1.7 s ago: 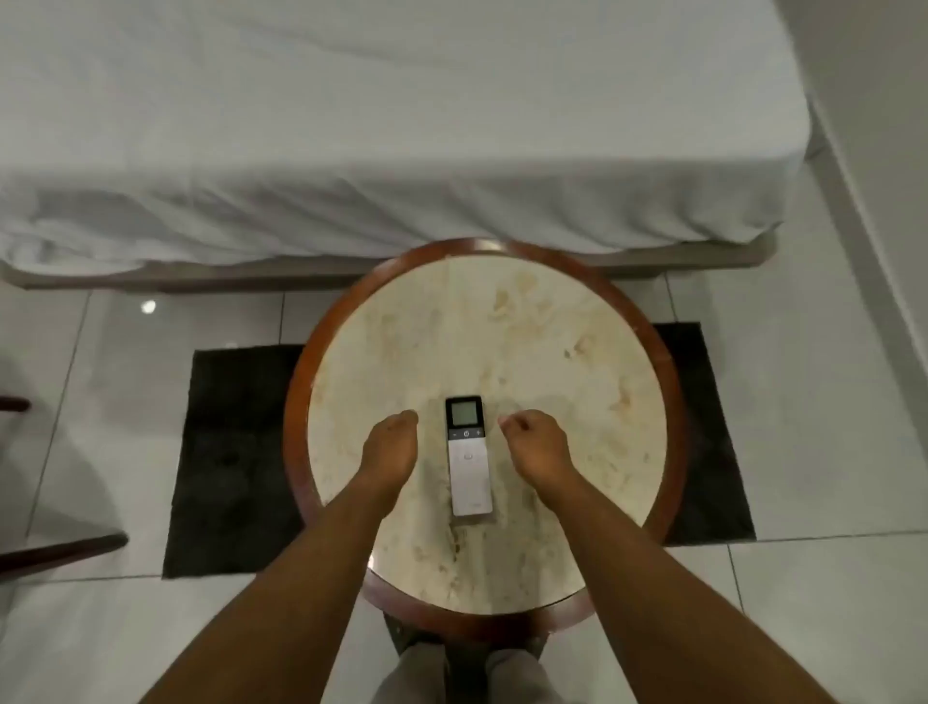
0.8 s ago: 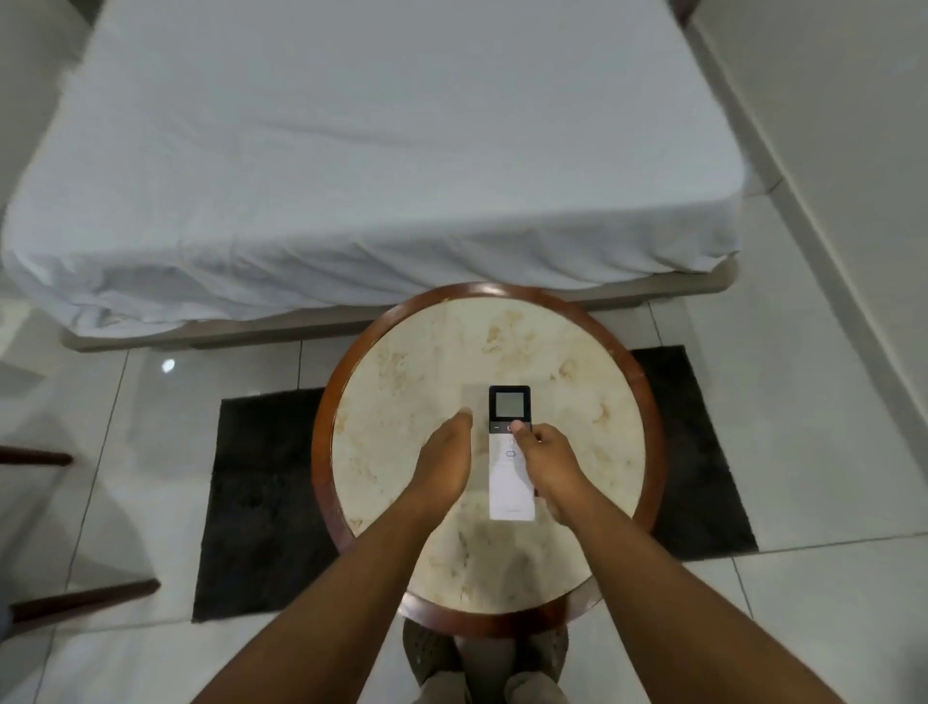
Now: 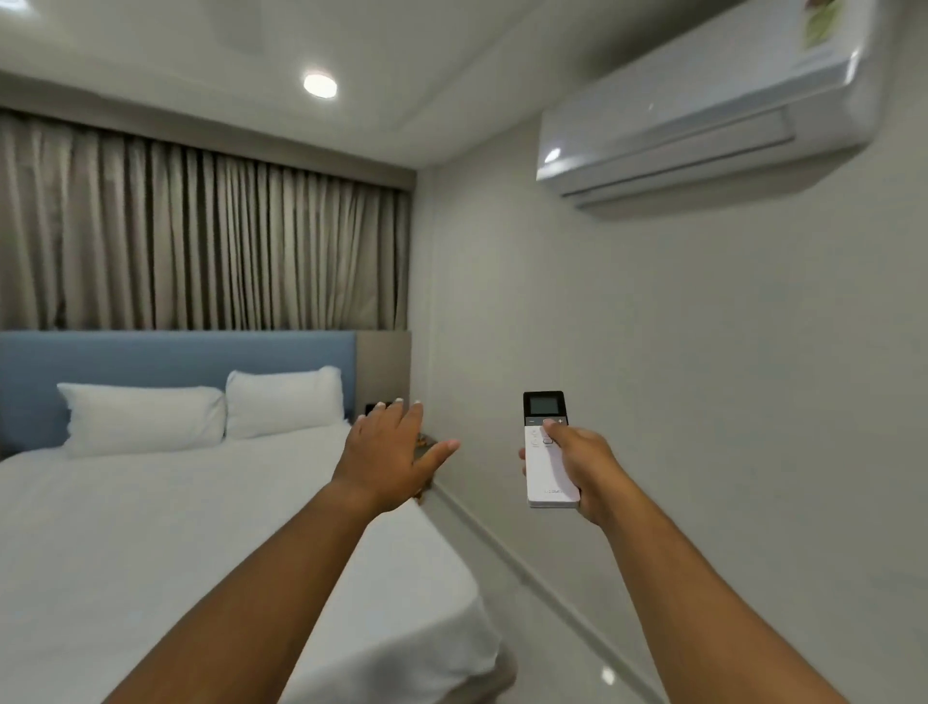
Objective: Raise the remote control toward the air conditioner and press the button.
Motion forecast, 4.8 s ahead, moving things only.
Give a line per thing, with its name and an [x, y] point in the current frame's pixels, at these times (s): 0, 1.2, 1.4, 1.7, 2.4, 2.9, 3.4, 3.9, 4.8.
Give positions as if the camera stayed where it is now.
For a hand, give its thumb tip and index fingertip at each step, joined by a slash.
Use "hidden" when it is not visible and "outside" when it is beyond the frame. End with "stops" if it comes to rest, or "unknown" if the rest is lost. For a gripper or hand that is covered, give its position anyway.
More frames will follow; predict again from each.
white remote control with black display: [550, 449] [776, 208] [772, 216] [767, 213] [773, 218] [772, 216] [763, 213] stops
left hand: [457, 430]/[422, 390] [661, 186]/[605, 111] [657, 189]/[601, 113] [653, 192]/[596, 112] [654, 207]/[593, 128] [655, 211]/[585, 132] [649, 210]/[579, 128] [641, 209]/[572, 130] [632, 210]/[562, 134]
right hand: [553, 415]/[543, 430] [783, 170]/[766, 200] [779, 175]/[762, 208] [772, 171]/[752, 195] [775, 206]/[758, 203] [769, 200]/[757, 199] stops

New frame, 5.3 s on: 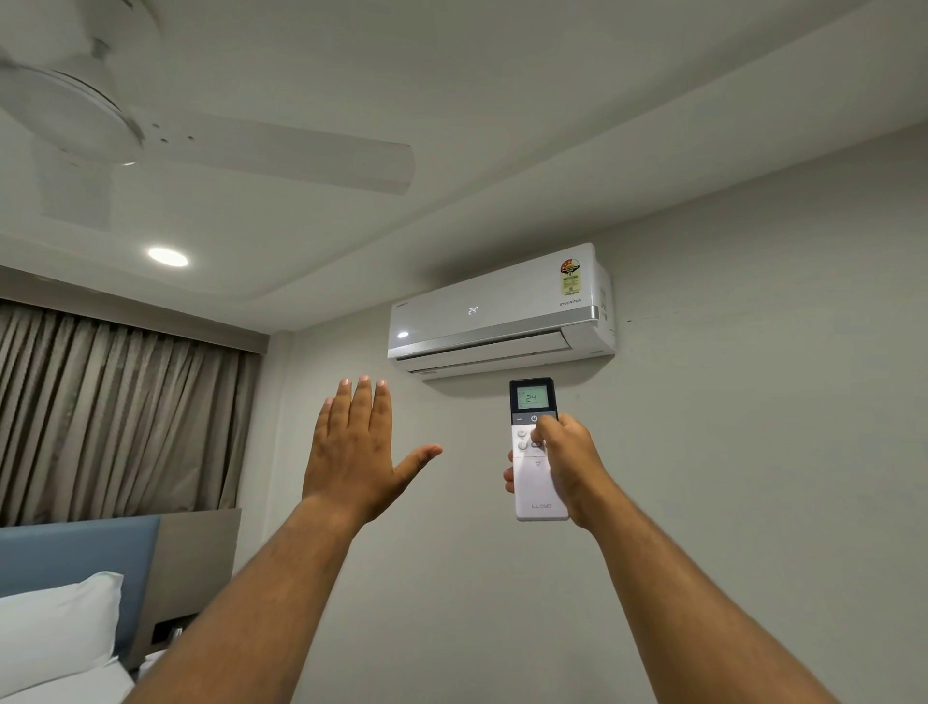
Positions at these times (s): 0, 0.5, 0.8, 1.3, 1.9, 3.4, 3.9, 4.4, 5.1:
white remote control with black display: [536, 449] [534, 449] [537, 449] [536, 449] [530, 447] [519, 448] [513, 446] [510, 445] [518, 443]
left hand: [433, 446]/[375, 379] [436, 446]/[378, 377] [438, 446]/[381, 377] [435, 447]/[376, 377] [430, 445]/[370, 378] [411, 448]/[357, 385] [404, 448]/[349, 386] [399, 442]/[345, 380] [409, 450]/[355, 385]
right hand: [535, 439]/[528, 432] [531, 440]/[525, 434] [534, 440]/[527, 432] [533, 439]/[527, 430] [527, 437]/[522, 432] [516, 436]/[511, 430] [509, 435]/[504, 428] [507, 434]/[501, 428] [515, 437]/[509, 431]

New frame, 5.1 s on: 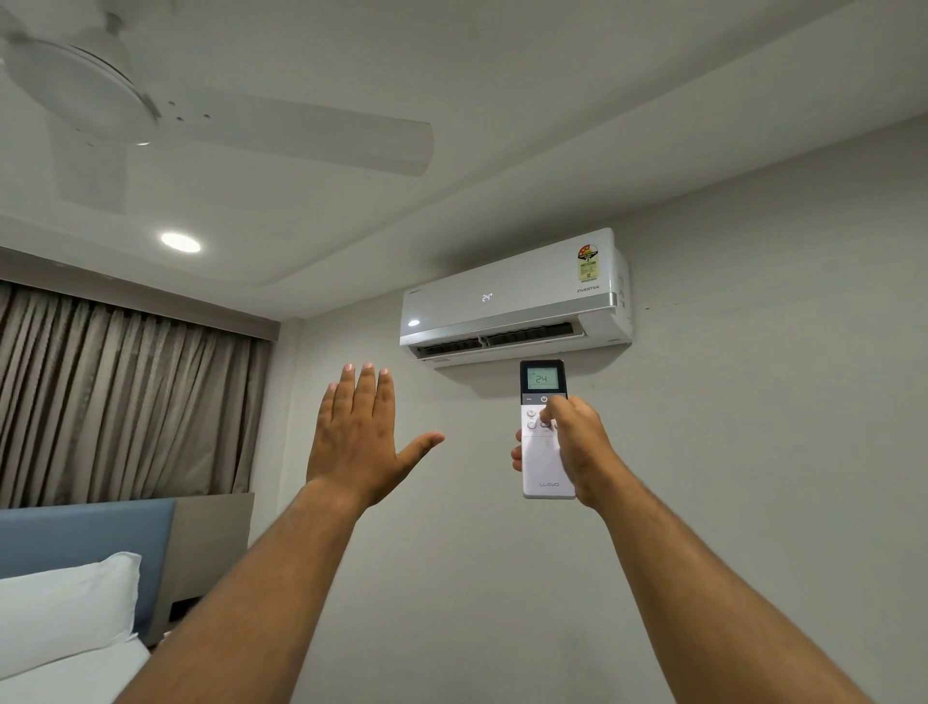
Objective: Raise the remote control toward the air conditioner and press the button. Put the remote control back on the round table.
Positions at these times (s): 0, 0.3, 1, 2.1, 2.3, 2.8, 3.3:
white remote control with black display: [547, 428] [546, 429] [539, 442] [316, 465] [199, 535] outside hidden
left hand: [437, 433]/[379, 367] [437, 433]/[379, 368] [433, 436]/[374, 368] [247, 422]/[243, 471] [147, 519]/[166, 538] outside unknown
right hand: [544, 422]/[537, 416] [545, 422]/[536, 416] [534, 432]/[529, 429] [335, 450]/[320, 458] [224, 515]/[202, 523] outside unknown

